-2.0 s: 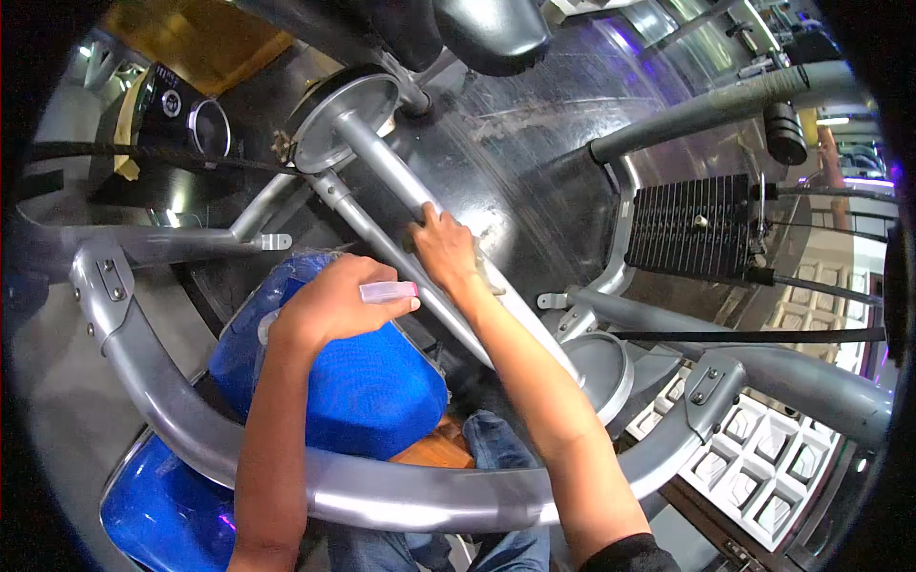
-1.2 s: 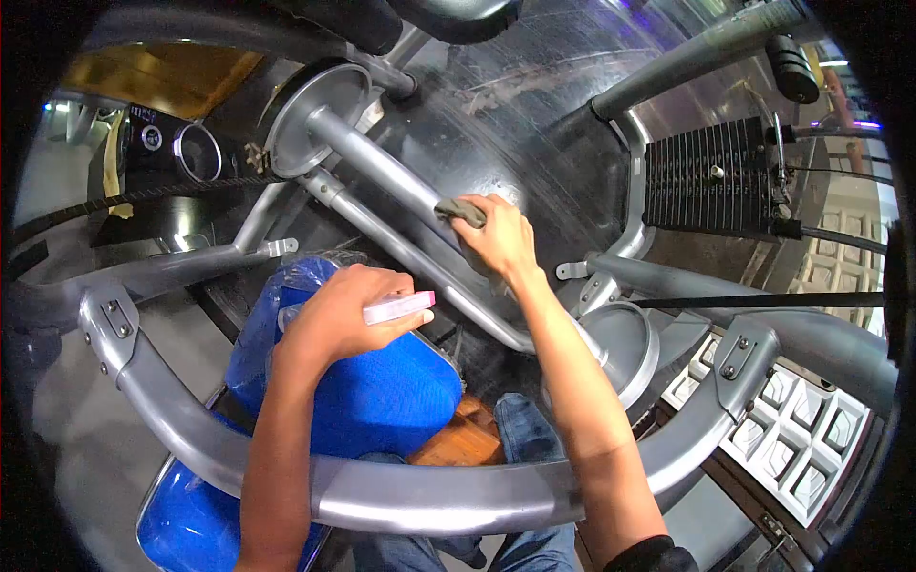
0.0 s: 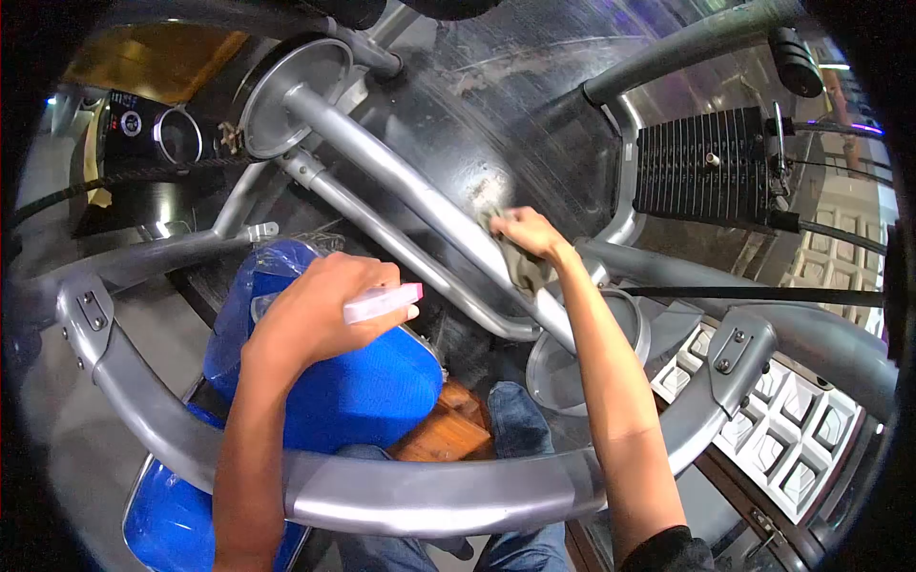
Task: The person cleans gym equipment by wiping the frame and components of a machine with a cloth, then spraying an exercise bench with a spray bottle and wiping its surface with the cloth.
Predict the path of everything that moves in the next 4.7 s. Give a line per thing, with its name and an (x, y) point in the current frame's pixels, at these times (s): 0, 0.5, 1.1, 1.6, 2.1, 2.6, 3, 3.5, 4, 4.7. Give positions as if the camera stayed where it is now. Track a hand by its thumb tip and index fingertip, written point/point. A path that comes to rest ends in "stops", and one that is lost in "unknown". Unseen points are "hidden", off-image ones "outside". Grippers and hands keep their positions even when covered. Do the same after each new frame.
clear spray bottle with pink nozzle: (366, 305) (378, 312) (368, 304) (381, 309) (399, 320) (431, 341) (440, 357) (490, 307) (517, 267) (546, 293)
olive-grey cleaning cloth: (521, 259) (506, 261) (485, 248) (511, 251) (517, 308) (554, 307) (536, 278) (558, 282) (571, 342) (596, 334)
left hand: (405, 315)/(381, 300) (421, 327)/(389, 314) (410, 306)/(383, 297) (420, 307)/(396, 299) (435, 319)/(422, 304) (466, 345)/(458, 325) (468, 364)/(461, 346) (522, 323)/(496, 322) (544, 276)/(523, 275) (572, 285)/(547, 283)
right hand: (490, 227)/(498, 229) (510, 276)/(506, 243) (468, 266)/(461, 256) (457, 250)/(445, 239) (527, 311)/(512, 293) (549, 293)/(552, 272) (512, 246)/(510, 236) (555, 278)/(556, 253) (582, 338)/(571, 334) (573, 352)/(574, 351)

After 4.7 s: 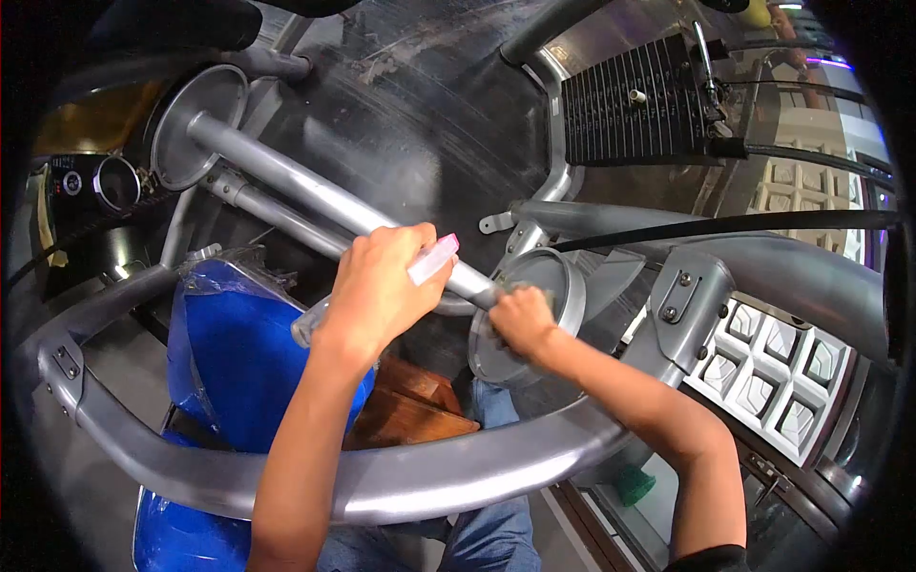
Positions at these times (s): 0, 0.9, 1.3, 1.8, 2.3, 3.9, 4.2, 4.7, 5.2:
clear spray bottle with pink nozzle: (422, 266) (356, 317) (354, 317) (365, 310) (369, 313) (358, 315) (356, 313) (352, 310) (451, 340)
olive-grey cleaning cloth: (527, 297) (517, 306) (515, 346) (542, 253) (551, 247) (507, 340) (507, 338) (496, 356) (555, 334)
left hand: (449, 253)/(423, 256) (467, 333)/(446, 320) (463, 340)/(443, 326) (465, 332)/(460, 316) (471, 337)/(449, 334) (463, 344)/(455, 332) (466, 341)/(455, 332) (465, 332)/(450, 320) (482, 352)/(464, 335)
right hand: (504, 320)/(506, 319) (520, 310)/(510, 288) (521, 333)/(513, 329) (507, 262)/(509, 262) (516, 264)/(516, 259) (449, 334)/(439, 340) (453, 340)/(445, 342) (505, 370)/(508, 372) (561, 356)/(551, 358)

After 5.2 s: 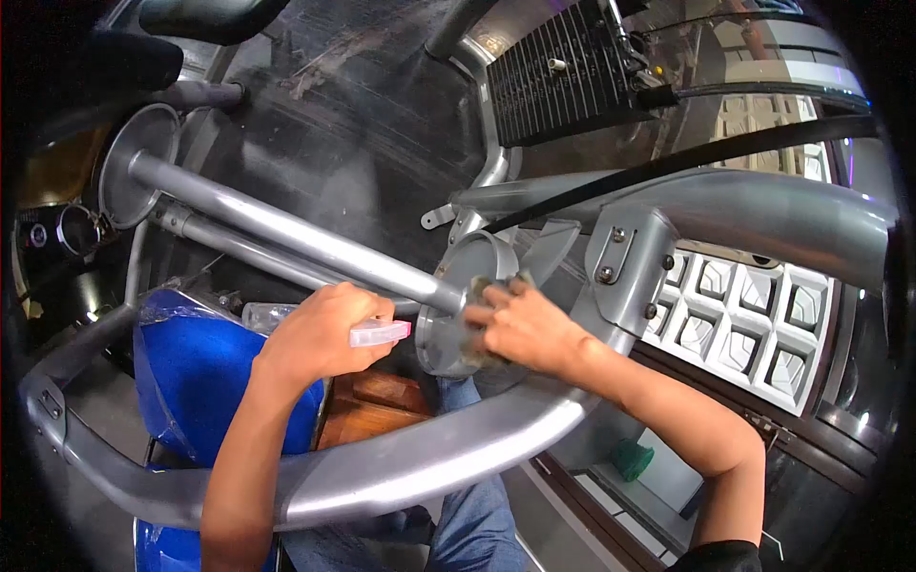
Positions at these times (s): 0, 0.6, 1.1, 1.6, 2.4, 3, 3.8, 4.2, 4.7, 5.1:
clear spray bottle with pink nozzle: (364, 332) (374, 336) (374, 339) (374, 339) (396, 447) outside (765, 533) (739, 565) (778, 473) (781, 324)
olive-grey cleaning cloth: (487, 315) (476, 302) (487, 225) (503, 252) (559, 405) (726, 439) (745, 393) (763, 416) (779, 360) (777, 300)
left hand: (396, 340)/(377, 325) (417, 347)/(397, 334) (411, 349)/(393, 334) (413, 347)/(394, 334) (454, 456)/(433, 433) (738, 563)/(726, 562) (783, 505)/(774, 508) (763, 541)/(751, 545) (797, 448)/(783, 455) (793, 298)/(776, 311)
right hand: (496, 337)/(487, 340) (487, 316)/(494, 280) (496, 224)/(498, 212) (516, 270)/(516, 256) (590, 381)/(567, 345) (757, 413)/(749, 391) (766, 364)/(761, 361) (785, 390)/(779, 393) (795, 341)/(782, 339) (789, 282)/(774, 271)

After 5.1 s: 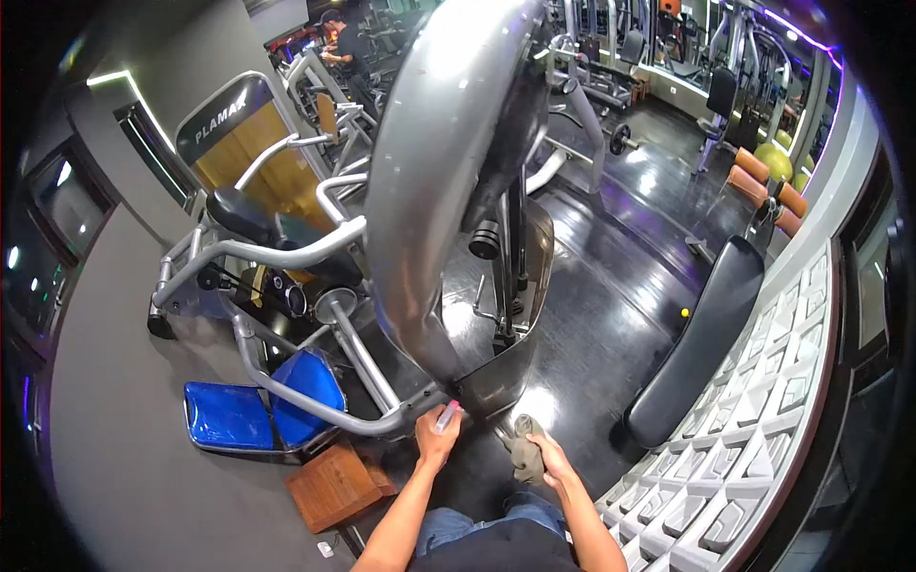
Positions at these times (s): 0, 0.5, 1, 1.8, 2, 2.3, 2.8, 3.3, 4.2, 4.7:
clear spray bottle with pink nozzle: (445, 418) (442, 418) (424, 414) (399, 403) (401, 400) (403, 406) (421, 407) (444, 401) stops
olive-grey cleaning cloth: (525, 449) (511, 442) (487, 415) (437, 422) (458, 412) (447, 411) (465, 401) (485, 398) (479, 403) (507, 384)
left hand: (458, 406)/(451, 414) (456, 405)/(448, 413) (440, 404)/(432, 411) (418, 398)/(414, 405) (419, 395)/(415, 402) (421, 397)/(417, 405) (435, 399)/(434, 403) (457, 400)/(453, 400) stops
right hand: (529, 432)/(521, 424) (521, 422)/(515, 418) (483, 411)/(492, 400) (445, 410)/(452, 409) (462, 405)/(471, 401) (446, 402)/(460, 396) (464, 400)/(472, 397) (490, 394)/(493, 396) (482, 397)/(486, 398) (514, 378)/(517, 381)

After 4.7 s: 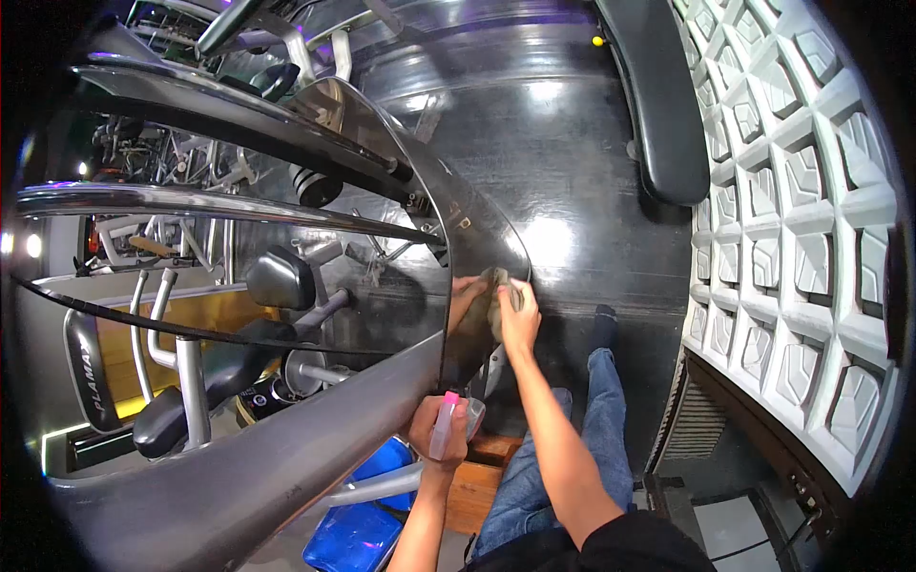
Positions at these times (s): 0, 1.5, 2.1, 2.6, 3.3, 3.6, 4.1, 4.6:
clear spray bottle with pink nozzle: (451, 420) (443, 465) (437, 469) (454, 458) (450, 387) (458, 382) (453, 380) (449, 373)
olive-grey cleaning cloth: (502, 299) (462, 383) (451, 392) (469, 288) (481, 333) (495, 301) (506, 334) (504, 306)
left hand: (459, 403)/(460, 404) (450, 448)/(449, 439) (446, 455)/(446, 449) (473, 457)/(469, 438) (462, 389)/(463, 363) (443, 385)/(453, 360) (437, 386)/(450, 359) (446, 347)/(457, 348)
right hand: (502, 286)/(510, 282) (455, 378)/(466, 356) (458, 390)/(440, 367) (472, 302)/(455, 270) (470, 311)/(478, 295) (487, 269)/(494, 262) (493, 307)/(503, 296) (496, 279)/(507, 271)

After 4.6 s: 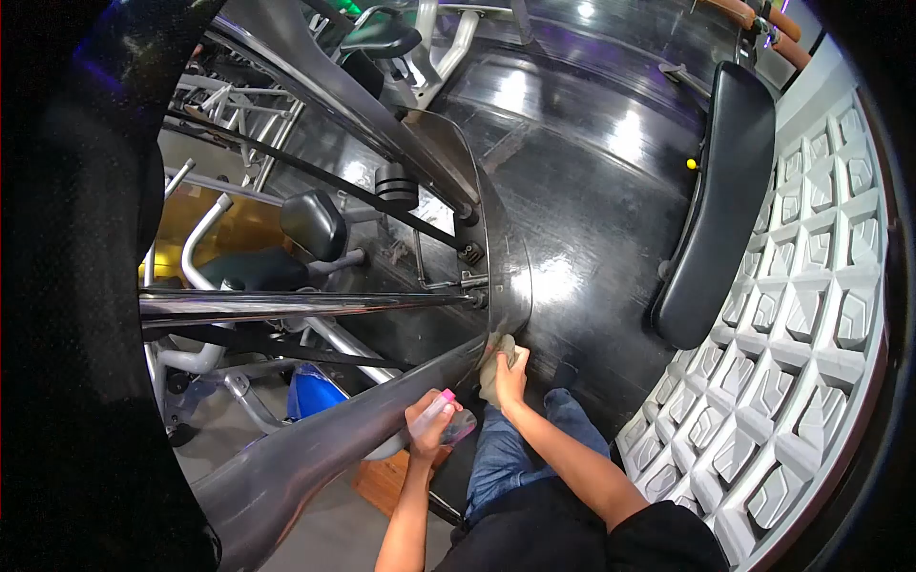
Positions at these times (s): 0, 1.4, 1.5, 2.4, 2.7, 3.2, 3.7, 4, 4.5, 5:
clear spray bottle with pink nozzle: (444, 419) (470, 391) (469, 390) (471, 395) (471, 395) (469, 398) (469, 398) (468, 400) (467, 392) (471, 391)
olive-grey cleaning cloth: (495, 369) (522, 304) (520, 299) (508, 354) (512, 339) (502, 382) (510, 345) (516, 332) (499, 349) (503, 312)
left hand: (450, 404)/(455, 405) (481, 384)/(480, 381) (481, 384)/(479, 382) (480, 379)/(478, 381) (481, 378)/(477, 381) (482, 379)/(476, 376) (482, 380)/(476, 378) (483, 381)/(477, 380) (485, 380)/(481, 374) (474, 376)/(476, 375)
right hand: (500, 349)/(511, 344) (521, 292)/(527, 283) (519, 287)/(526, 277) (509, 331)/(514, 323) (514, 316)/(518, 310) (496, 354)/(500, 348) (502, 324)/(508, 311) (503, 322)/(508, 305) (493, 352)/(486, 332) (503, 315)/(496, 294)

